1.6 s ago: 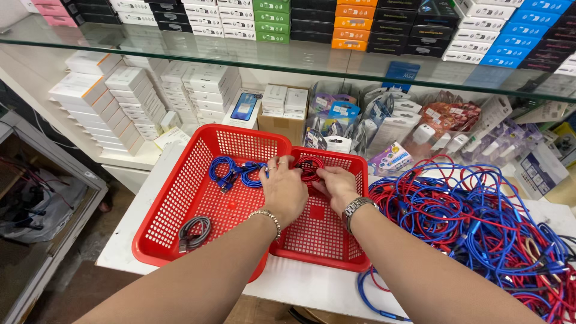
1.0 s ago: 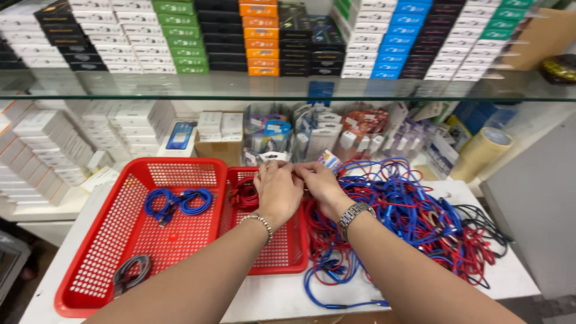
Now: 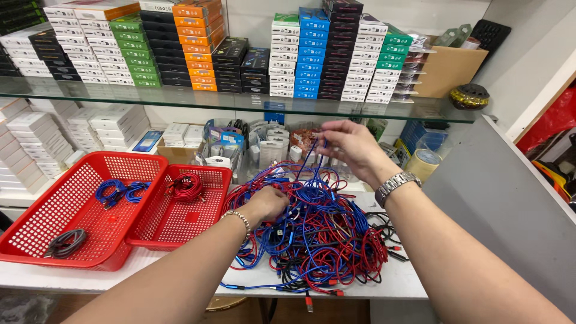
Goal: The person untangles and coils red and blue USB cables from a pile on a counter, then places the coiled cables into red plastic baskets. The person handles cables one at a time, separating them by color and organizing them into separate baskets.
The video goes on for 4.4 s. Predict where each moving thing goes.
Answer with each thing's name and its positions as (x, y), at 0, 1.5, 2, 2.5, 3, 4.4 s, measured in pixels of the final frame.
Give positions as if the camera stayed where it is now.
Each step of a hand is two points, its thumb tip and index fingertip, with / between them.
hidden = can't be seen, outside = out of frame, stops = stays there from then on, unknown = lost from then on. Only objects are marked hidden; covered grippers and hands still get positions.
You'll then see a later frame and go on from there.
blue braided USB cable: (312, 164) (302, 151) (312, 147) (317, 172) (267, 172) (225, 170)
left hand: (286, 203)/(286, 203) (269, 216)/(269, 207) (294, 179)/(287, 163) (261, 208)/(257, 215) (237, 184)/(245, 187) (200, 144)/(217, 155)
right hand: (328, 133)/(324, 129) (319, 138)/(312, 127) (342, 136)/(334, 123) (397, 134)/(391, 131) (342, 154)/(339, 144) (326, 170)/(309, 181)

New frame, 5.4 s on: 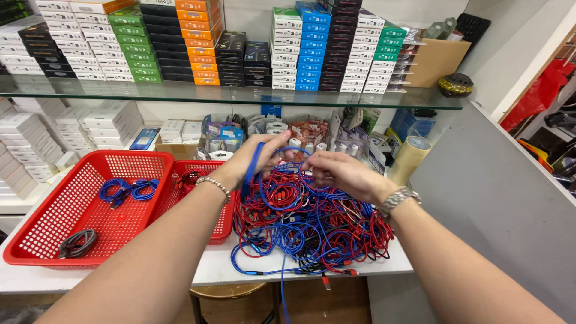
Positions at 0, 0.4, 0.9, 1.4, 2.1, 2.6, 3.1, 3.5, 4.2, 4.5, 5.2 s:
blue braided USB cable: (265, 167) (255, 170) (273, 138) (266, 144) (263, 154) (313, 164) (295, 173) (287, 144) (288, 147) (275, 176) (274, 195)
left hand: (286, 136)/(289, 158) (266, 147)/(266, 151) (258, 134)/(271, 154) (267, 119)/(285, 119) (269, 140)/(273, 140) (304, 131)/(313, 136) (294, 172)/(296, 186) (286, 122)/(295, 127) (281, 122)/(290, 123) (286, 165)/(278, 190) (283, 184)/(272, 198)
right hand: (313, 158)/(306, 169) (285, 185)/(277, 181) (336, 121)/(328, 127) (312, 162)/(307, 168) (288, 183)/(273, 194) (323, 167)/(318, 171) (330, 160)/(326, 168) (291, 193)/(278, 204) (287, 193)/(272, 201) (319, 164)/(310, 173) (304, 206)/(298, 217)

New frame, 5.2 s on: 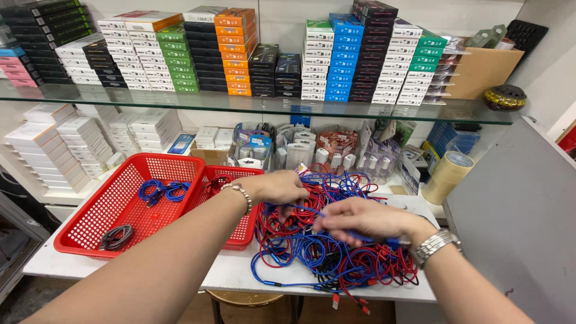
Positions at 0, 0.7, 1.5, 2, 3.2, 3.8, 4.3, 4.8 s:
blue braided USB cable: (297, 205) (298, 161) (295, 177) (306, 173) (296, 183) (231, 183) (186, 176) (183, 184)
left hand: (307, 195)/(295, 208) (307, 156)/(307, 163) (289, 153)/(295, 162) (313, 152)/(315, 161) (281, 172)/(280, 179) (215, 180)/(218, 180) (176, 177)/(176, 178) (180, 186)/(182, 186)
right hand: (326, 219)/(319, 230) (309, 189)/(303, 188) (315, 186)/(313, 185) (319, 167)/(324, 160) (306, 186)/(309, 175) (245, 184)/(247, 180) (197, 177)/(204, 173) (189, 179)/(191, 170)

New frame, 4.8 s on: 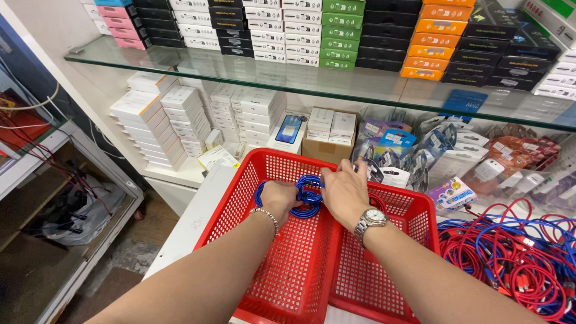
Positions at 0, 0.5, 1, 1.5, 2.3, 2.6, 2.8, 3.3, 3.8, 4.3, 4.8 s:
left hand: (297, 188)/(297, 186) (300, 186)/(296, 182) (369, 181)/(366, 178) (496, 223)/(488, 218) (559, 252)/(545, 249) (519, 252)/(513, 247) (511, 248)/(501, 247) (575, 278)/(557, 269) outside outside (541, 200)/(559, 205)
right hand: (322, 190)/(324, 177) (319, 193)/(324, 195) (385, 200)/(382, 192) (522, 250)/(513, 240) outside outside/(526, 313) (543, 310)/(545, 302) outside outside outside outside

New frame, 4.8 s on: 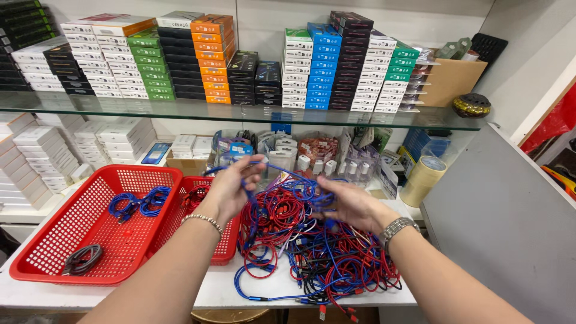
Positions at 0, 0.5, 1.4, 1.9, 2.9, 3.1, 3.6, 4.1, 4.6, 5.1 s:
blue braided USB cable: (279, 178) (284, 195) (250, 188) (288, 194) (284, 199) (272, 181) (257, 180) (304, 189) (308, 199) (292, 181)
left hand: (253, 155)/(267, 158) (285, 180)/(290, 187) (232, 172)/(239, 176) (283, 171)/(282, 182) (301, 182)/(297, 195) (264, 155)/(268, 164) (241, 160)/(246, 164) (298, 182)/(300, 188) (306, 196)/(312, 205) (296, 176)/(297, 183)
right hand: (318, 182)/(311, 191) (319, 178)/(315, 187) (362, 203)/(360, 211) (308, 190)/(299, 202) (294, 208)/(292, 226) (298, 207)/(298, 219) (339, 224)/(330, 226) (319, 188)/(315, 198) (326, 198)/(320, 194) (332, 197)/(320, 208)

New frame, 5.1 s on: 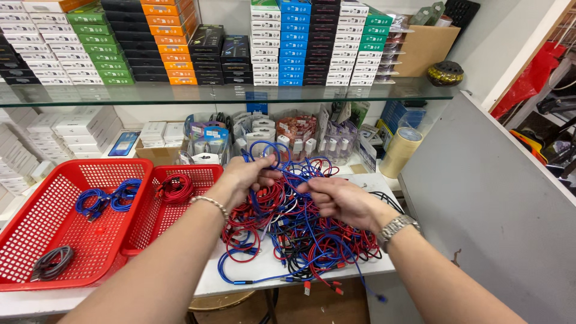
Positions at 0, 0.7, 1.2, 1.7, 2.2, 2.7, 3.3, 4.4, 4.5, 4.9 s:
blue braided USB cable: (270, 167) (259, 170) (260, 159) (252, 147) (268, 174) (272, 153) (273, 149) (269, 155) (264, 158) (267, 182)
left hand: (274, 160)/(275, 168) (261, 145)/(265, 144) (262, 144)/(264, 174) (233, 125)/(248, 125) (269, 167)/(272, 181) (271, 123)/(284, 131) (260, 126)/(268, 125) (259, 125)/(268, 129) (263, 131)/(275, 136) (272, 154)/(267, 176)
right hand: (312, 180)/(300, 192) (286, 188)/(282, 201) (288, 176)/(289, 147) (306, 167)/(300, 174) (306, 153)/(303, 166) (271, 213)/(257, 232) (276, 205)/(265, 218) (289, 179)/(279, 188) (275, 196)/(265, 209) (310, 171)/(304, 180)

